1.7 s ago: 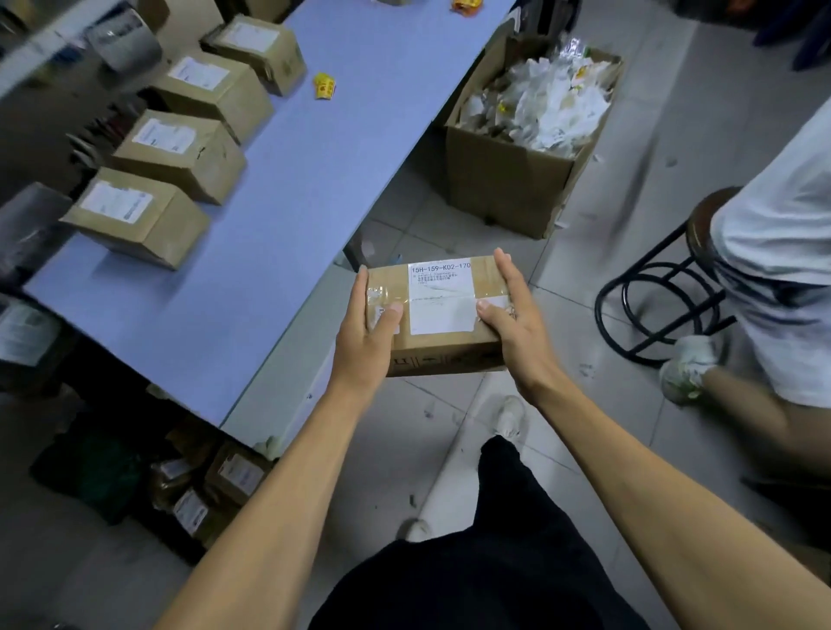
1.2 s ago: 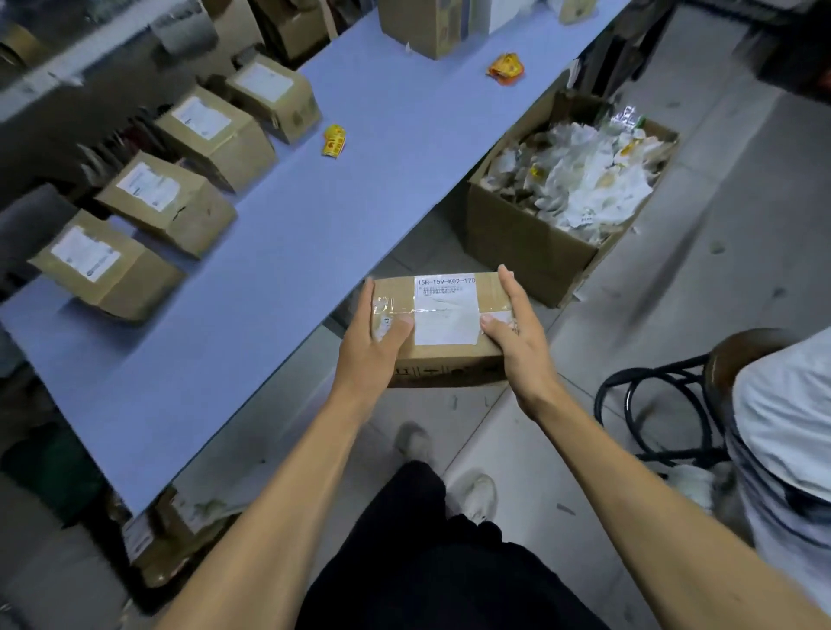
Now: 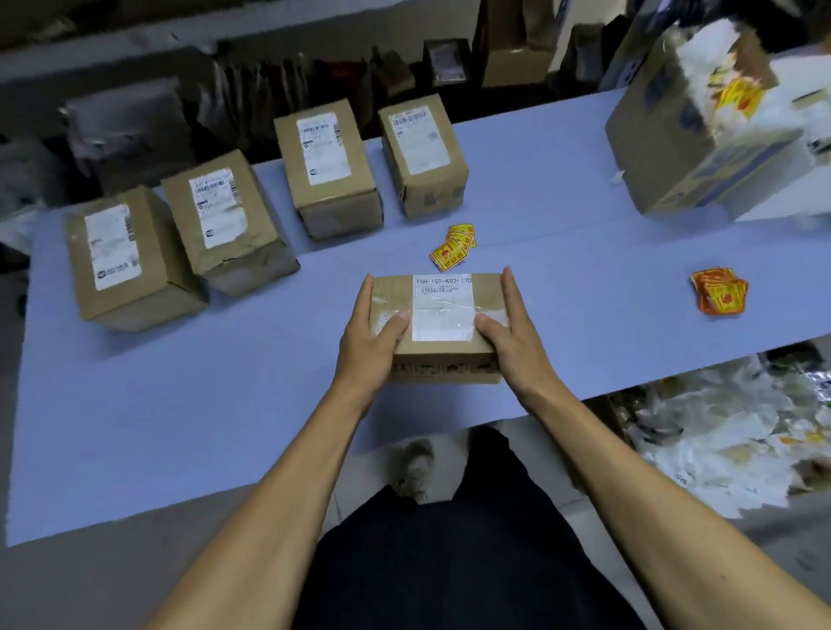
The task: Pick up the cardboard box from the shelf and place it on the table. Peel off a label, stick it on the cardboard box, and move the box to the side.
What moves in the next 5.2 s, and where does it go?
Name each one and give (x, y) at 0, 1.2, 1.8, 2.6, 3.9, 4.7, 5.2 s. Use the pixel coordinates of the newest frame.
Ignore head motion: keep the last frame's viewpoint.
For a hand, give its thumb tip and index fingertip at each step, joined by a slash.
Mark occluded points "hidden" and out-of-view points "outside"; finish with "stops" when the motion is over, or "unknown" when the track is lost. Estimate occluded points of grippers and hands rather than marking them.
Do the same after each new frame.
wide taped cardboard box with white label: (440, 325) (408, 296) (392, 280) (393, 289) stops
yellow and red fragile sticker: hidden hidden hidden (460, 230) (425, 214) (392, 230) (395, 227)
left hand: (402, 311)/(369, 272) (416, 326)/(351, 268) (395, 327)/(354, 255) (414, 253)/(382, 229) (414, 222)/(416, 216) (398, 214)/(408, 213) (397, 208)/(390, 200)
right hand: (480, 312)/(503, 266) (433, 318)/(430, 250) (430, 313)/(403, 239) (468, 253)/(469, 242) (429, 213)/(431, 221) (413, 209)/(413, 214) (403, 204)/(404, 213)

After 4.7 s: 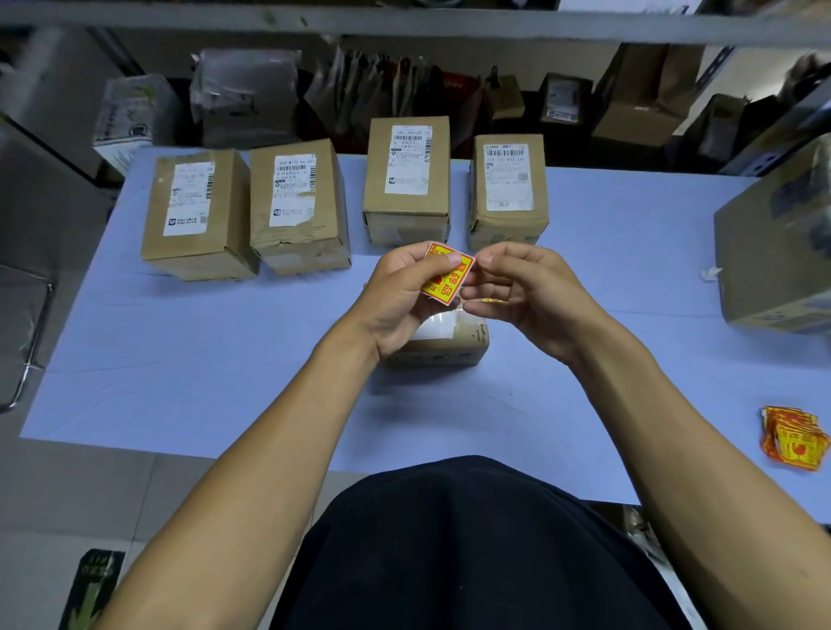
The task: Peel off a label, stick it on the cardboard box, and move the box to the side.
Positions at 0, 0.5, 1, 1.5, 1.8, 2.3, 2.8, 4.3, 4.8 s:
wide taped cardboard box with white label: (435, 336) (435, 336) (435, 336) (435, 336) (435, 336) (435, 336) (435, 336) (435, 336) (424, 319)
yellow and red fragile sticker: (447, 273) (451, 271) (466, 268) (468, 294) (469, 301) (458, 295) (465, 328) stops
white sticker backing paper: hidden hidden hidden (508, 332) (504, 373) stops
left hand: (459, 260)/(468, 264) (459, 255)/(455, 243) (463, 272)/(467, 279) (443, 295)/(452, 298) (444, 300)/(451, 304) (443, 302)/(447, 304) (447, 314)/(448, 318) (450, 318)/(452, 321) (433, 309)/(413, 294)
right hand: (475, 260)/(473, 267) (467, 253)/(464, 265) (477, 266)/(469, 278) (542, 330)/(536, 343) (529, 366)/(527, 365) (476, 318)/(476, 314) (473, 323)/(477, 318) (475, 328)/(498, 323) (474, 325)/(493, 326)

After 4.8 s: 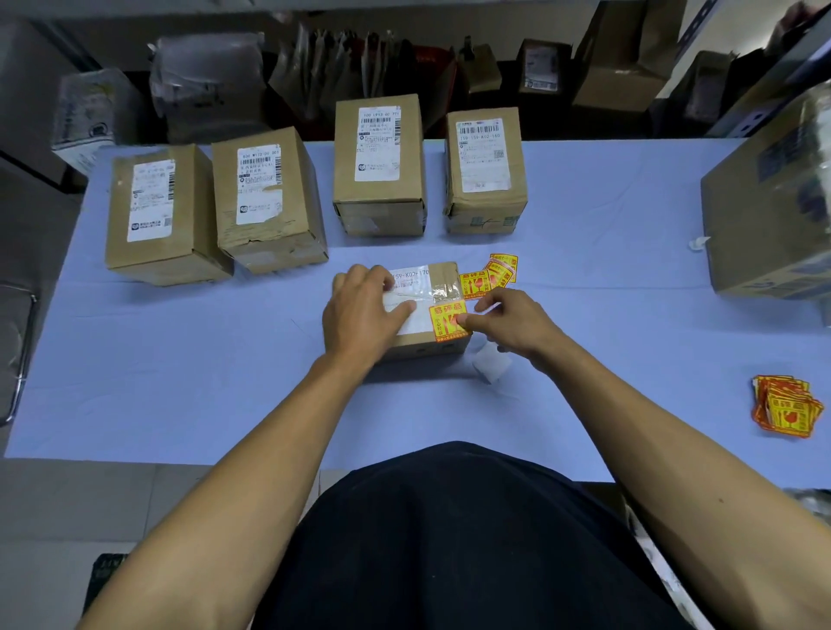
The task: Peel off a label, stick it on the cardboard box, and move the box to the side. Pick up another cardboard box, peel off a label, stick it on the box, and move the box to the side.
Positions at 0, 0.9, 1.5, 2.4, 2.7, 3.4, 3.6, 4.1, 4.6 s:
wide taped cardboard box with white label: (403, 312) (518, 264) (612, 222) (611, 190) (625, 183) stops
small cardboard box with barcode label: (484, 169) (484, 169) (484, 169) (484, 169) (484, 169) (484, 169) (484, 165) (485, 173) (445, 299)
yellow and red fragile sticker: (449, 320) (568, 289) (655, 240) (662, 200) (672, 193) stops
left hand: (411, 301)/(389, 286) (489, 256)/(481, 248) (595, 199)/(587, 203) (583, 151)/(555, 123) (482, 174)/(469, 134) (484, 181)/(471, 150) (479, 147)/(446, 129) (476, 148)/(458, 135) (430, 283)/(420, 259)
right hand: (453, 315)/(474, 315) (553, 254)/(558, 240) (657, 204)/(655, 198) (658, 168)/(692, 150) (565, 173)/(573, 138) (494, 175)/(509, 144) (504, 145)/(528, 129) (508, 154)/(503, 143) (468, 280)/(466, 259)

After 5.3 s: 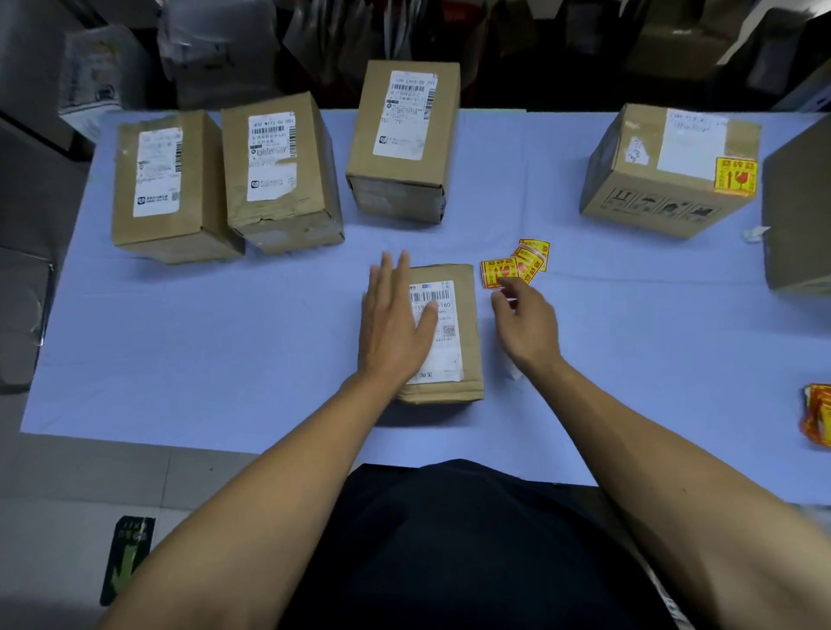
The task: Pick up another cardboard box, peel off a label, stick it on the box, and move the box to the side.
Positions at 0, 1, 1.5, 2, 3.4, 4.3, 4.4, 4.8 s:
yellow and red fragile sticker: (500, 271) (497, 263) (476, 274) (448, 279) (427, 297) (421, 301) (419, 301) (434, 290)
left hand: (429, 300)/(400, 252) (459, 287)/(451, 250) (468, 259)/(471, 265) (427, 280)/(433, 279) (453, 277)/(450, 275) (450, 286)/(447, 281) (448, 286)/(446, 280) (453, 278)/(433, 250)
right hand: (499, 293)/(498, 281) (503, 268)/(504, 268) (486, 263)/(481, 270) (471, 292)/(448, 272) (460, 274)/(452, 293) (456, 284)/(452, 298) (453, 283)/(448, 299) (456, 272)/(457, 291)

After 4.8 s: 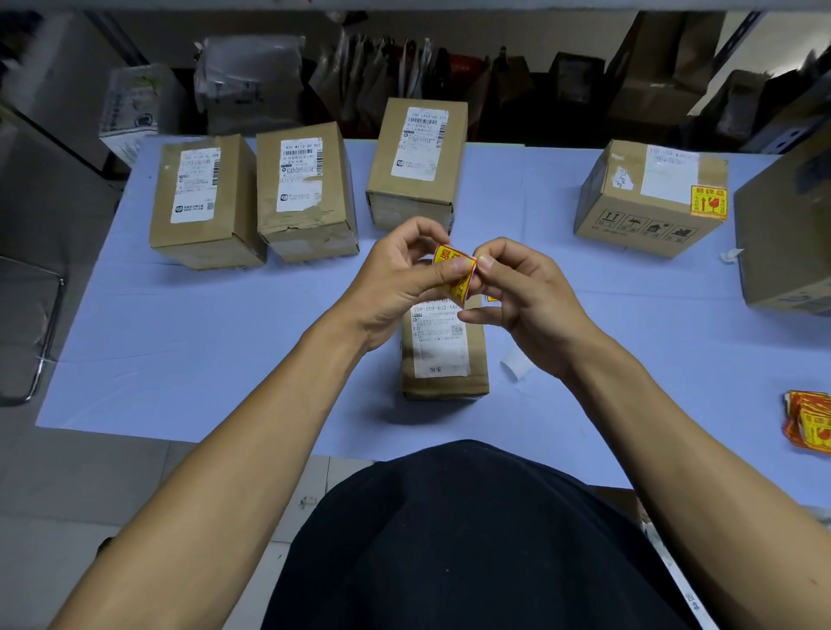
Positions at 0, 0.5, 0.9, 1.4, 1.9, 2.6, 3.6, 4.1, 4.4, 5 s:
yellow and red fragile sticker: (453, 273) (461, 245) (468, 242) (478, 265) (480, 269) (484, 283) (467, 297) (464, 304) (471, 316) (479, 349)
left hand: (468, 266)/(451, 244) (474, 256)/(477, 247) (474, 258)/(480, 249) (469, 272)/(479, 265) (471, 270)/(482, 267) (477, 280)/(481, 282) (439, 291)/(454, 296) (441, 295)/(452, 304) (453, 310)/(467, 316) (467, 347)/(463, 344)
right hand: (471, 260)/(473, 273) (483, 245)/(478, 259) (484, 250)/(477, 262) (483, 262)/(478, 273) (488, 267)/(480, 279) (487, 277)/(489, 292) (542, 358)/(543, 369) (563, 366)/(551, 354) (464, 325)/(471, 316) (490, 340)/(494, 340)

